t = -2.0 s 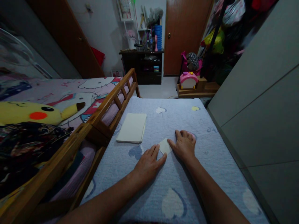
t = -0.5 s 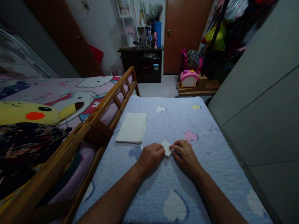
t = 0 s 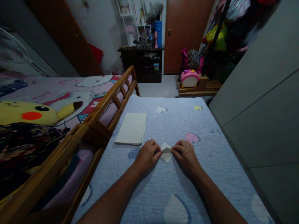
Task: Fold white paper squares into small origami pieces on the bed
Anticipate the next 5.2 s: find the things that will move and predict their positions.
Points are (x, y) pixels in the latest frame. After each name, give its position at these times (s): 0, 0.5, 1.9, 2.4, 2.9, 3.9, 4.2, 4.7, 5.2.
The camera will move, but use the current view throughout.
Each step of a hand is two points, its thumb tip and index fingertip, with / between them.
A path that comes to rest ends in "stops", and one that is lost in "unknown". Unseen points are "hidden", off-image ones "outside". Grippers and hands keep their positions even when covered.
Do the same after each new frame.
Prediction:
small folded white paper: (166, 152) (167, 155) (166, 155) (166, 156) (167, 156) (166, 155) (167, 156) (168, 156) (168, 161)
left hand: (160, 153)/(161, 154) (161, 154)/(160, 156) (160, 152)/(159, 153) (159, 153)/(158, 154) (164, 160)/(168, 154) (163, 171)/(164, 159) (162, 172)/(164, 160) (165, 166)/(166, 155) (167, 157)/(165, 157)
right hand: (172, 150)/(171, 151) (173, 152)/(173, 155) (171, 149)/(174, 153) (171, 150)/(173, 154) (171, 150)/(174, 153) (172, 151)/(175, 148) (175, 150)/(174, 147) (177, 151)/(174, 155) (174, 157)/(168, 155)

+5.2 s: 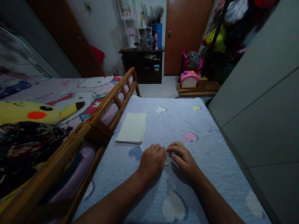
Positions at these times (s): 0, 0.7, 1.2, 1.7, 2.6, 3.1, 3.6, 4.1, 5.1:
small folded white paper: (167, 159) (166, 150) (167, 151) (163, 152) (162, 152) stops
left hand: (166, 155)/(164, 155) (160, 156)/(163, 156) (170, 153)/(169, 150) (161, 148)/(158, 144) (157, 156)/(157, 157) (156, 151)/(155, 154) (155, 152)/(155, 155) (155, 152)/(155, 154) (151, 152)/(153, 153)
right hand: (173, 155)/(167, 153) (174, 153)/(169, 148) (171, 151)/(172, 142) (173, 160)/(166, 147) (167, 157)/(166, 157) (168, 152)/(168, 154) (168, 151)/(169, 154) stops

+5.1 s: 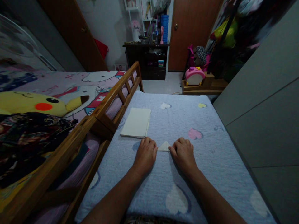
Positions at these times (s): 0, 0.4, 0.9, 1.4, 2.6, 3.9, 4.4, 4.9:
left hand: (155, 147)/(157, 149) (163, 157)/(169, 149) (167, 166)/(168, 151) (167, 166)/(168, 151) (158, 165)/(159, 152) (159, 156)/(164, 149) (161, 151)/(164, 152) (164, 147)/(165, 145)
right hand: (171, 146)/(173, 150) (171, 147)/(173, 150) (171, 147)/(173, 149) (170, 146)/(173, 148) (176, 147)/(174, 147) (172, 155)/(171, 151) (174, 151)/(172, 152) (178, 152)/(175, 143)

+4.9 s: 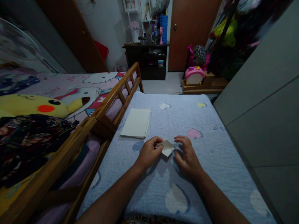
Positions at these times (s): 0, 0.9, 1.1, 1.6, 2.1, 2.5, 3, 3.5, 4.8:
left hand: (163, 147)/(164, 145) (170, 156)/(166, 136) (170, 155)/(168, 139) (170, 153)/(169, 140) (169, 152)/(170, 140) (169, 152)/(168, 139) (169, 152)/(169, 140) (168, 155)/(170, 139) (167, 150)/(167, 149)
right hand: (177, 152)/(174, 143) (176, 148)/(170, 147) (176, 148)/(170, 148) (173, 152)/(172, 150) (170, 152)/(170, 150) (171, 151)/(171, 150) (171, 151)/(171, 151) (174, 155)/(174, 154) (174, 156)/(167, 150)

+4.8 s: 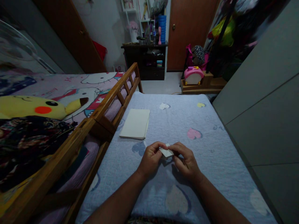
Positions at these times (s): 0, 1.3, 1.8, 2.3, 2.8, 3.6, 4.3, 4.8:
small folded white paper: (167, 152) (167, 153) (168, 151) (165, 147) stops
left hand: (166, 151)/(167, 150) (172, 153)/(167, 150) (167, 149)/(165, 146) (163, 148)/(164, 149) (161, 157)/(166, 149) (161, 160)/(166, 152) (160, 160)/(165, 152) (158, 161)/(166, 153)
right hand: (174, 156)/(167, 151) (170, 149)/(171, 154) (173, 145)/(171, 146) (172, 152)/(164, 151) (172, 153)/(165, 148) (168, 157)/(161, 146) (172, 152)/(167, 139) (170, 154)/(165, 151)

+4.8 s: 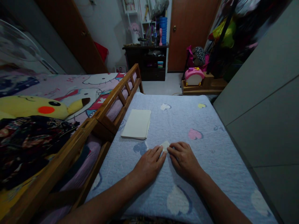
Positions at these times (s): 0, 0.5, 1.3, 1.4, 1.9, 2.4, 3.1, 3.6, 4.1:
left hand: (159, 161)/(167, 154) (160, 151)/(165, 146) (164, 149)/(164, 152) (164, 149)/(163, 151) (162, 146)/(162, 148) (161, 145)/(161, 147) (162, 154)/(166, 147) (159, 155)/(164, 149) (159, 154)/(162, 151)
right hand: (171, 154)/(166, 151) (172, 151)/(168, 148) (170, 150)/(167, 149) (170, 149)/(168, 150) (170, 147)/(170, 149) (170, 146)/(172, 148) (170, 146)/(171, 146) (168, 145)/(171, 146) (172, 146)/(170, 145)

